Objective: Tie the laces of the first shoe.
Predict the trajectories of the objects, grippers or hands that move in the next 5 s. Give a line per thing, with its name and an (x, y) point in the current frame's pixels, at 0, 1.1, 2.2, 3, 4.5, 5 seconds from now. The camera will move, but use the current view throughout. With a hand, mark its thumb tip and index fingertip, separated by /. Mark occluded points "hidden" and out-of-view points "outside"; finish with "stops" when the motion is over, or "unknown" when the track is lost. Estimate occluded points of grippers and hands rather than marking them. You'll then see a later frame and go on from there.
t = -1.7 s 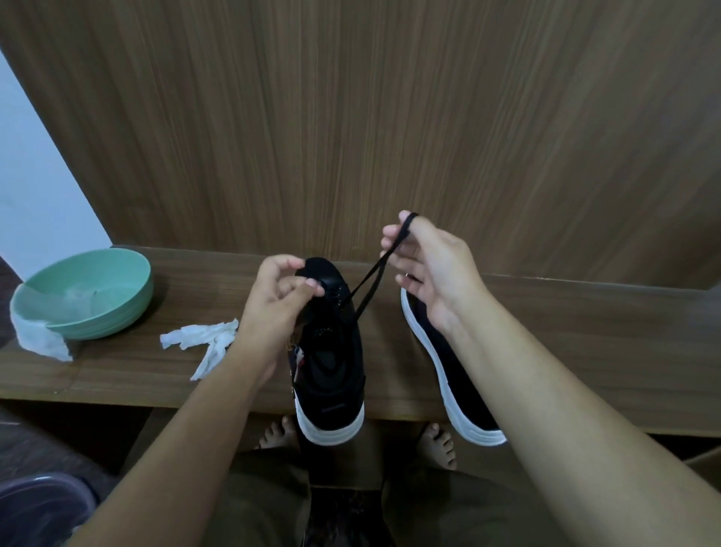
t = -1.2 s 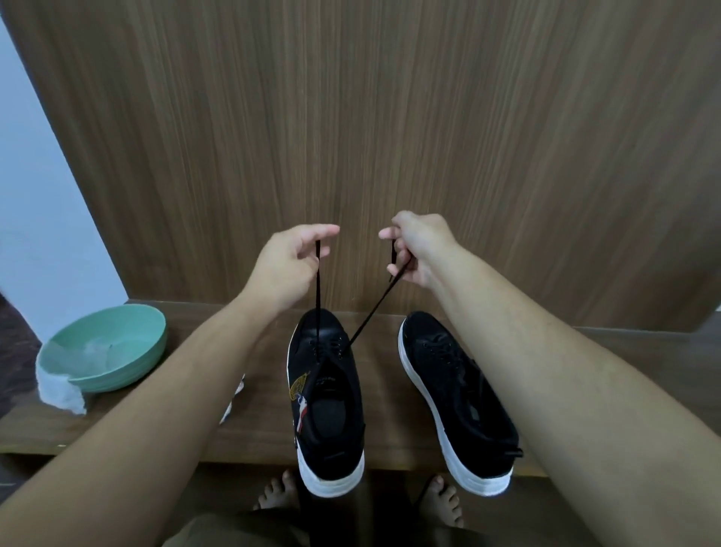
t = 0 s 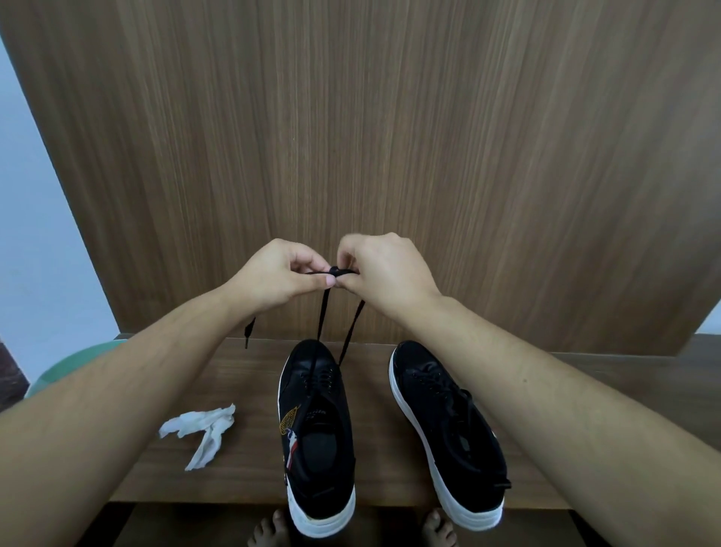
black sneaker with white sole: (317, 434) (313, 436) (326, 440) (322, 447) (323, 450) (321, 453)
left hand: (336, 278)/(335, 281) (343, 270)/(342, 278) (217, 358)/(224, 371) (315, 381)/(318, 369) (260, 356)/(236, 361) (315, 327)/(310, 309)
right hand: (331, 272)/(334, 262) (347, 276)/(353, 279) (399, 323)/(403, 329) (361, 377)/(365, 377) (325, 386)/(317, 392) (309, 386)/(318, 404)

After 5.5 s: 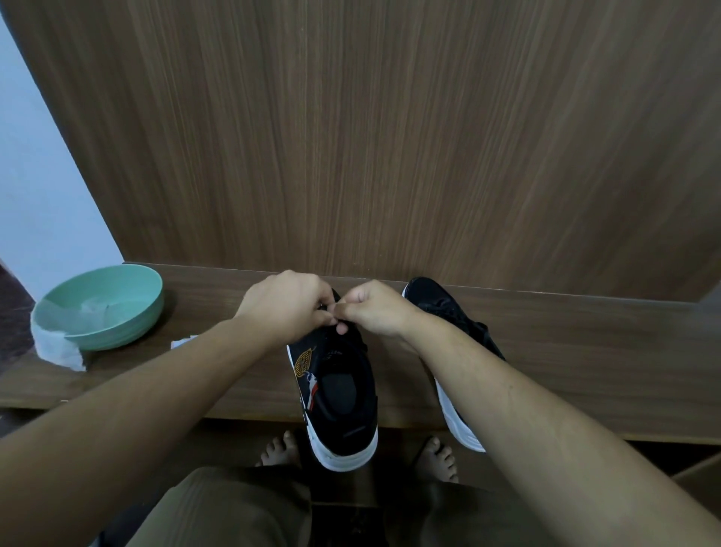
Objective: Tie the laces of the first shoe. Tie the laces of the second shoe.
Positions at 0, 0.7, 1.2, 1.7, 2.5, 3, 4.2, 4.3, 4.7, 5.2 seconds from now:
black sneaker with white sole: (333, 377) (334, 375) (333, 376) (340, 369) (340, 369) (340, 369) (303, 363) stops
black sneaker with white sole: (460, 353) (460, 353) (460, 353) (460, 353) (460, 353) (460, 353) (462, 362) (461, 362) (423, 369) (424, 383)
left hand: (335, 316)/(331, 314) (326, 309)/(323, 308) (325, 298)/(321, 305) (300, 338)/(294, 356) (287, 342)/(283, 355) (268, 356)/(274, 366) (291, 341)/(307, 329) (310, 348)/(327, 341) (400, 384)/(400, 338) (386, 342)/(383, 342)
right hand: (326, 310)/(328, 326) (321, 327)/(329, 331) (377, 295)/(370, 297) (391, 328)/(376, 323) (403, 307)/(404, 311) (384, 355)/(400, 334) (481, 343)/(483, 339) (484, 346)/(478, 343) (430, 351)/(430, 358) (433, 335)/(427, 334)

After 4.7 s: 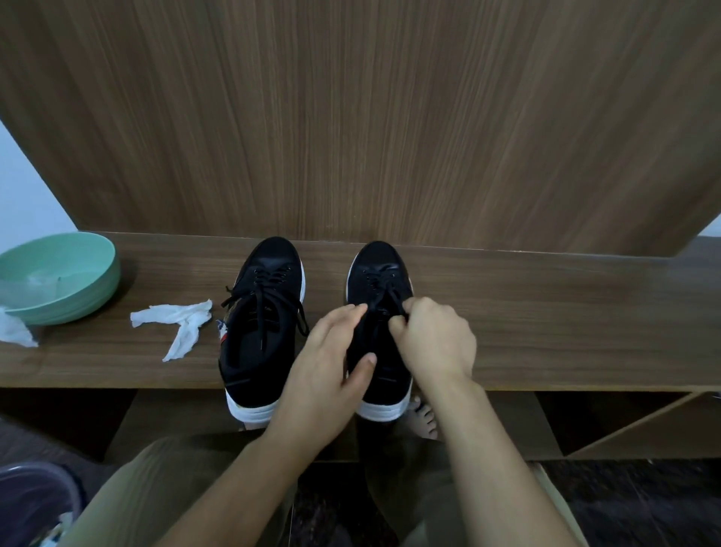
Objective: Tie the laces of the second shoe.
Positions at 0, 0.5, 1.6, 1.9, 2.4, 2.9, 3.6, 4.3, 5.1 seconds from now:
black sneaker with white sole: (380, 329) (373, 344) (386, 365) (384, 364) (390, 370) (383, 362) (385, 363) (379, 362) (383, 352)
left hand: (367, 346)/(367, 300) (355, 304)/(352, 305) (302, 107)/(312, 119) (259, 16)/(320, 80) outside/(400, 39) (336, 52)/(391, 160) (386, 128)/(385, 131) (386, 124)/(388, 131) (240, 167)/(246, 190)
right hand: (400, 313)/(402, 319) (403, 296)/(396, 295) (473, 119)/(467, 104) (430, 124)/(440, 104) (327, 118)/(350, 131) (395, 100)/(389, 98) (416, 133)/(388, 140) (427, 100)/(422, 109) (492, 187)/(486, 179)

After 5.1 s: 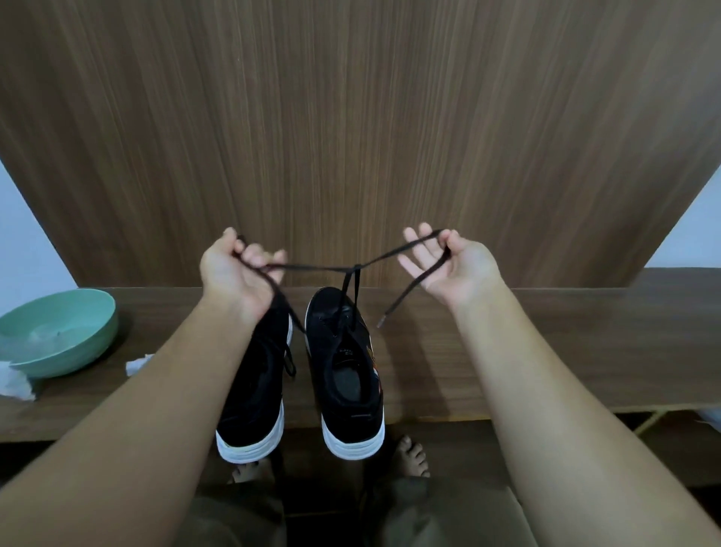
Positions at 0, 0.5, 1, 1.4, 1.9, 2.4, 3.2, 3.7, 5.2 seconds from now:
black sneaker with white sole: (345, 372) (347, 371) (344, 371) (343, 375) (345, 373) (344, 373) (348, 371) (349, 372) (369, 368)
left hand: (232, 229)/(237, 247) (253, 302)/(228, 307) (294, 312)/(314, 282) (325, 281)/(326, 295) (315, 263)/(316, 273) (281, 268)/(264, 255) (346, 323)/(343, 320) (344, 314)/(343, 313) (328, 335)/(327, 341)
right hand: (445, 236)/(438, 230) (494, 303)/(487, 303) (365, 190)/(369, 215) (330, 206)/(325, 211) (332, 313)/(321, 320) (335, 313)/(334, 320) (338, 319)/(338, 335) (349, 317)/(345, 315) (404, 336)/(393, 332)

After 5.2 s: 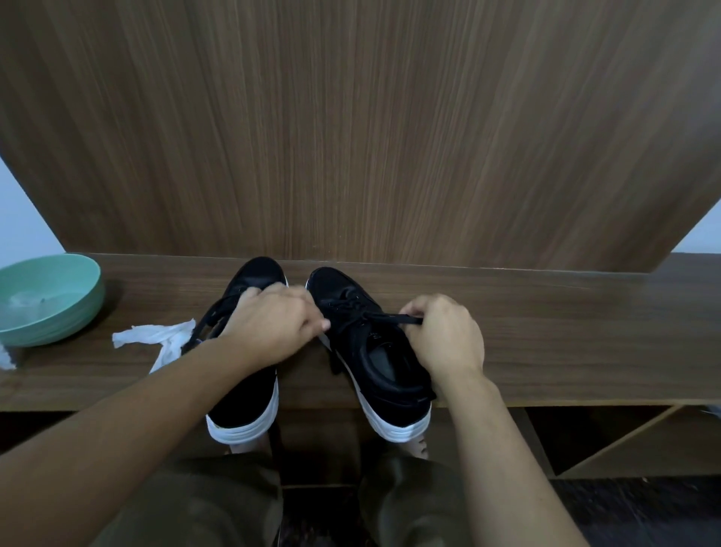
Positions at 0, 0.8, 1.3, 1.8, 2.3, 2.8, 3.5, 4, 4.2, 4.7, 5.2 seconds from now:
left hand: (328, 314)/(326, 321) (370, 277)/(375, 267) (374, 287)/(371, 293) (346, 262)/(370, 263) (385, 279)/(409, 262) (363, 298)/(360, 296) (362, 308)/(355, 303) (360, 301)/(352, 310) (357, 299)/(358, 304) (356, 295)/(356, 299) (362, 289)/(354, 302)
right hand: (411, 318)/(399, 314) (393, 299)/(398, 268) (370, 310)/(369, 290) (373, 296)/(361, 298) (360, 298)/(363, 315) (354, 291)/(356, 311) (364, 303)/(356, 286) (366, 303)/(370, 265) (363, 301)/(358, 281) (357, 322)/(364, 275) (375, 303)/(374, 294)

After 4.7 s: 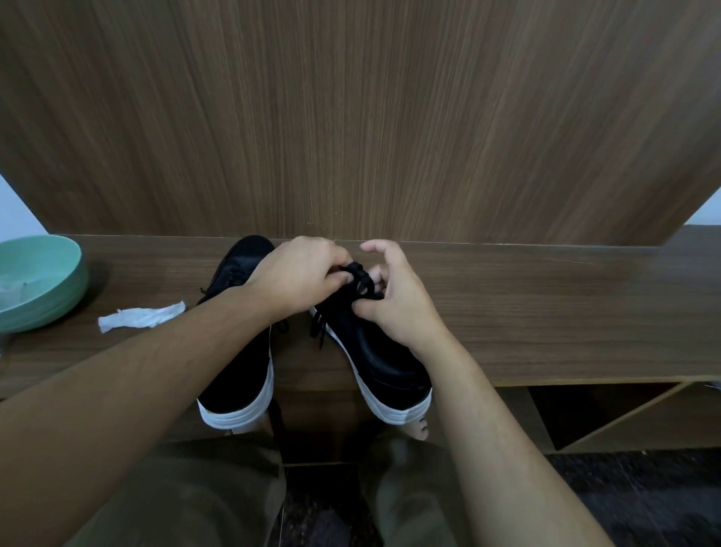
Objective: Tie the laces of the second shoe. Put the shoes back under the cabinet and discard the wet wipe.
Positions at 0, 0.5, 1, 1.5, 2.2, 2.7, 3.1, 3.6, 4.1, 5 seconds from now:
black sneaker with white sole: (239, 336) (239, 336) (239, 336) (239, 336) (239, 336) (239, 336) (240, 333) (249, 305) (247, 283) outside
black sneaker with white sole: (370, 334) (371, 332) (371, 333) (371, 332) (359, 333) (324, 330) (322, 325) (320, 303) (324, 294) outside
left hand: (352, 273)/(352, 276) (358, 265)/(349, 279) (341, 265)/(343, 286) (327, 268)/(313, 277) (271, 371)/(239, 334) (257, 387)/(242, 367) (266, 386)/(254, 352) (267, 419)/(241, 399) (263, 410)/(234, 388) outside
right hand: (353, 301)/(360, 250) (372, 280)/(370, 270) (398, 289)/(392, 285) (388, 305)/(389, 316) (383, 393)/(385, 351) (310, 363)/(332, 365) (300, 369)/(321, 352) (298, 371)/(312, 348) (309, 377)/(322, 374) unknown

